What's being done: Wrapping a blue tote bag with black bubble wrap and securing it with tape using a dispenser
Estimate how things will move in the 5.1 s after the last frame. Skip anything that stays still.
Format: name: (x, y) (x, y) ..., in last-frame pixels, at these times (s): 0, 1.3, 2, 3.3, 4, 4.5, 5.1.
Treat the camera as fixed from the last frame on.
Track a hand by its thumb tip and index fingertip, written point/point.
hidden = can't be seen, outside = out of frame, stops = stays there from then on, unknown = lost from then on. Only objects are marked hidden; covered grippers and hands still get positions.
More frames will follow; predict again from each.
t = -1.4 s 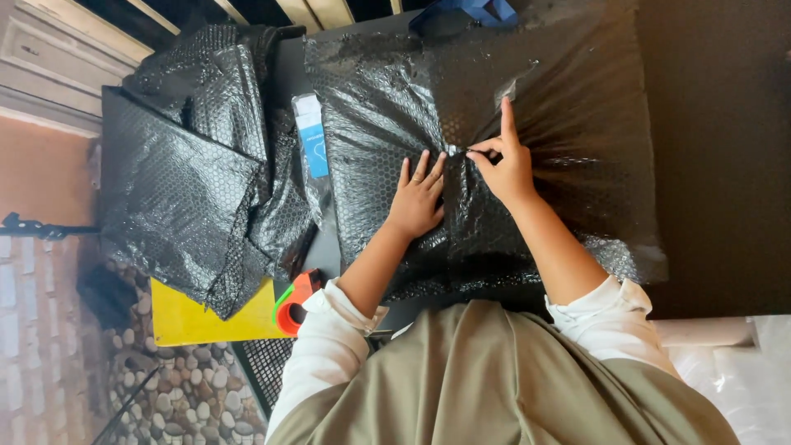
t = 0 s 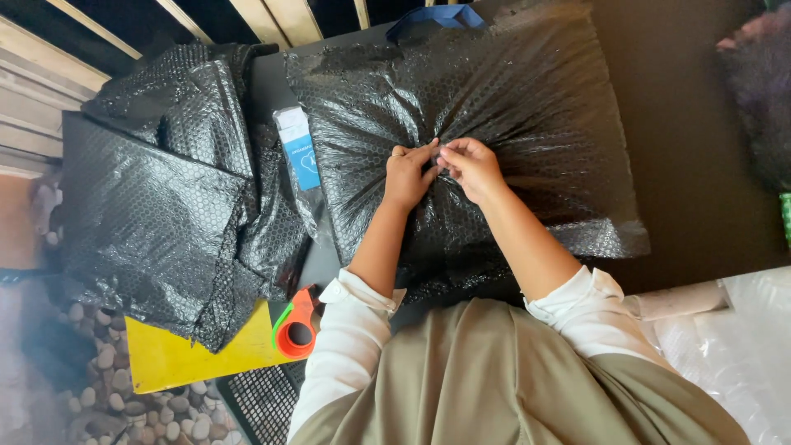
black bubble-wrapped tote bag package: (463, 142) (459, 145) (459, 146) (469, 149) (469, 149) (469, 149) (473, 158)
left hand: (443, 169)/(442, 148) (437, 172)/(432, 141) (439, 174)/(432, 145) (427, 163)/(428, 156) (422, 166)/(414, 157) (432, 184)/(423, 161) (382, 279)/(336, 251)
right hand: (441, 151)/(447, 147) (443, 153)/(452, 152) (448, 167)/(446, 154) (431, 207)/(435, 165) (430, 206)/(431, 162) (439, 214)/(446, 163) (641, 204)/(663, 185)

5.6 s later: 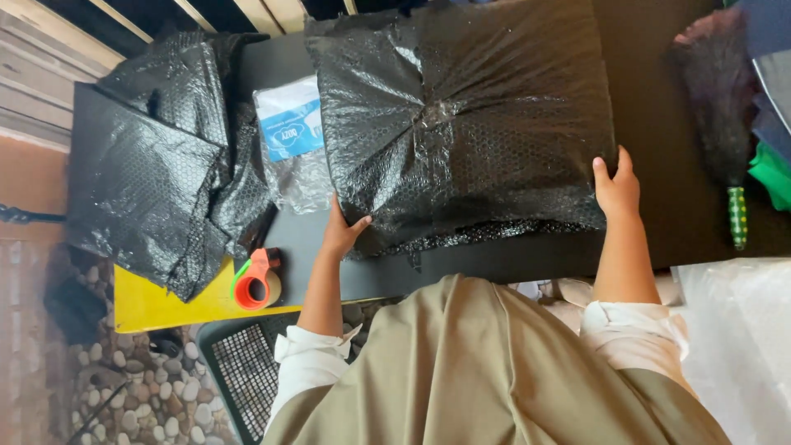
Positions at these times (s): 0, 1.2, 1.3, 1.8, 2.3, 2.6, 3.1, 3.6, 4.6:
orange and green tape dispenser: (256, 282) (271, 265) (305, 245) (463, 238) (509, 240) (513, 243) (458, 248) (429, 255) (445, 256)
left hand: (371, 214)/(333, 188) (296, 273)/(250, 265) (329, 263)/(285, 244) (470, 264)/(433, 213) (531, 270)/(470, 226) (543, 269)/(476, 232) (490, 270)/(422, 243) (454, 279)/(395, 241) (457, 298)/(451, 279)
right hand: (591, 160)/(618, 149) (580, 188)/(588, 160) (557, 188)/(565, 158) (484, 222)/(490, 185) (532, 232)/(546, 207) (542, 234)/(548, 209) (492, 239)/(493, 222) (455, 240)/(456, 239) (460, 241)/(486, 233)

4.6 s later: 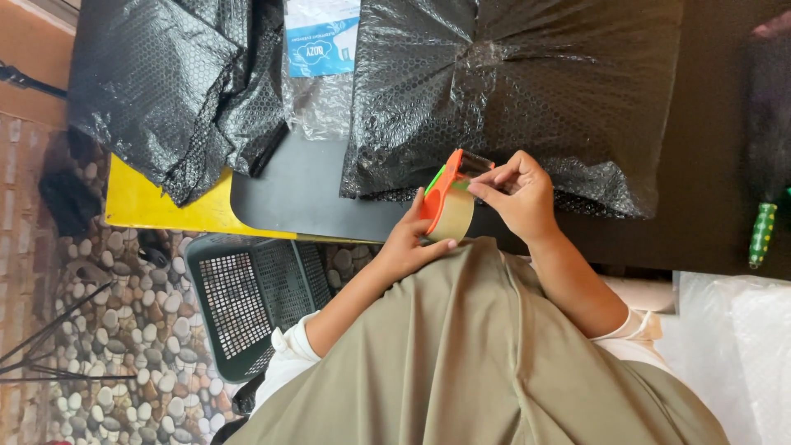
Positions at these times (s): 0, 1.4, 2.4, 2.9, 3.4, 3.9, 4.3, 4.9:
orange and green tape dispenser: (450, 199) (440, 225) (271, 293) (223, 337) (243, 322) (232, 309) (256, 296) (318, 319)
strip of clear tape: hidden (496, 170) (327, 245) (257, 232) (251, 226) (260, 231) stops
left hand: (453, 243)/(452, 224) (418, 254)/(410, 254) (282, 331)/(278, 323) (232, 365)/(242, 357) (249, 350)/(259, 351) (237, 341)/(251, 346) (278, 317)/(282, 328) (329, 325)/(328, 345)
right hand: (470, 184)/(500, 181) (504, 145)/(525, 127) (317, 238)/(322, 219) (259, 230)/(252, 218) (255, 230)/(250, 213) (226, 268)/(211, 249) (255, 266)/(252, 255) (314, 287)/(319, 282)

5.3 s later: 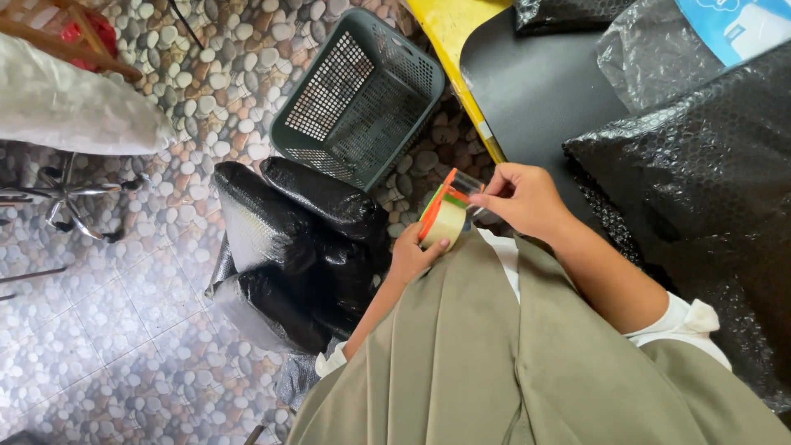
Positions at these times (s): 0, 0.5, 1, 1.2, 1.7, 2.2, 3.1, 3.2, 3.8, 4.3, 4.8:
orange and green tape dispenser: (445, 211) (459, 233) (433, 232) (431, 225) (425, 220) (438, 201) (448, 209) (449, 206) (477, 210) (483, 203) (480, 227)
strip of clear tape: (470, 204) (506, 192) (475, 190) (474, 117) stops
strip of clear tape: hidden hidden hidden hidden hidden hidden hidden hidden (515, 198) (503, 220) (531, 172)
left hand: (447, 240)/(425, 239) (450, 262)/(430, 260) (425, 274)/(422, 258) (423, 262)/(421, 240) (413, 248)/(410, 252) (430, 231)/(422, 239) (446, 227)/(427, 241) (445, 226)/(427, 234) (481, 226)/(459, 230) (479, 225)/(472, 221) (473, 267)/(462, 252)
right hand: (479, 197)/(492, 195) (517, 165)/(533, 162) (483, 182)/(494, 182) (472, 119)/(486, 116) (482, 97)/(511, 90) (470, 176)/(473, 158) (482, 205)/(492, 205) (487, 205)/(499, 205) (523, 189)/(543, 195) (501, 212)/(517, 222) (542, 144)/(566, 147)

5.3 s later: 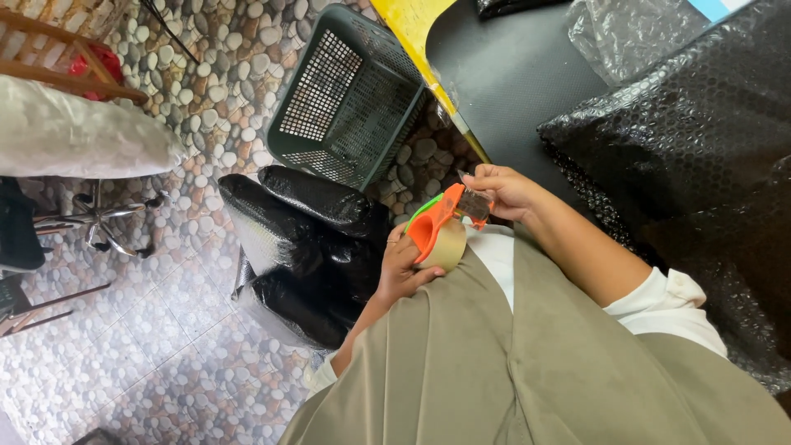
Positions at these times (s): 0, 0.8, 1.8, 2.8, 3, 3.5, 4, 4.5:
orange and green tape dispenser: (442, 227) (417, 223) (418, 217) (444, 221) (447, 216) (450, 219) (450, 225) (428, 230)
strip of clear tape: (473, 195) (458, 127) (465, 135) stops
strip of clear tape: hidden hidden hidden (463, 222) (486, 186) (497, 205) (480, 186) (477, 185)
left hand: (441, 271)/(431, 255) (421, 264)/(409, 252) (425, 249)/(408, 253) (437, 236)/(425, 240) (437, 242)/(422, 246) (450, 243)/(436, 243) (440, 268)/(430, 253) (427, 281)/(409, 261)
right hand: (466, 179)/(481, 184) (457, 132)/(473, 131) (444, 188)/(449, 186) (472, 209)/(484, 208) (502, 167)/(515, 165) (519, 184)/(534, 185) (480, 171)/(490, 173) (475, 181)/(487, 181)

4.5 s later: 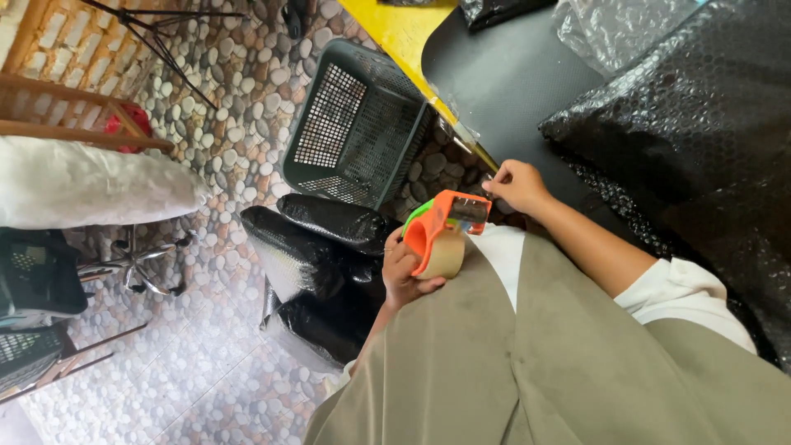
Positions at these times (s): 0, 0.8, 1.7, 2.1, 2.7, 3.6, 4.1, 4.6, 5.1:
orange and green tape dispenser: (441, 235) (417, 184) (442, 199) (479, 220) (512, 249) (438, 230) (389, 195) (417, 194) (475, 211)
strip of clear tape: hidden hidden hidden hidden (539, 264) (493, 218) (505, 184) hidden hidden
left hand: (445, 284)/(426, 267) (403, 216)/(388, 216) (422, 229)/(410, 212) (465, 253)/(448, 234) (499, 268)/(477, 263) (416, 264)/(407, 251) (370, 221)/(366, 217) (397, 210)/(391, 212) (462, 240)/(445, 227)
right hand: (484, 184)/(496, 183) (457, 162)/(469, 137) (482, 213)/(498, 206) (524, 235)/(531, 235) (558, 264)/(571, 269) (492, 213)/(498, 214) (505, 187)/(516, 186) (454, 193)/(468, 177) (520, 216)/(524, 214)

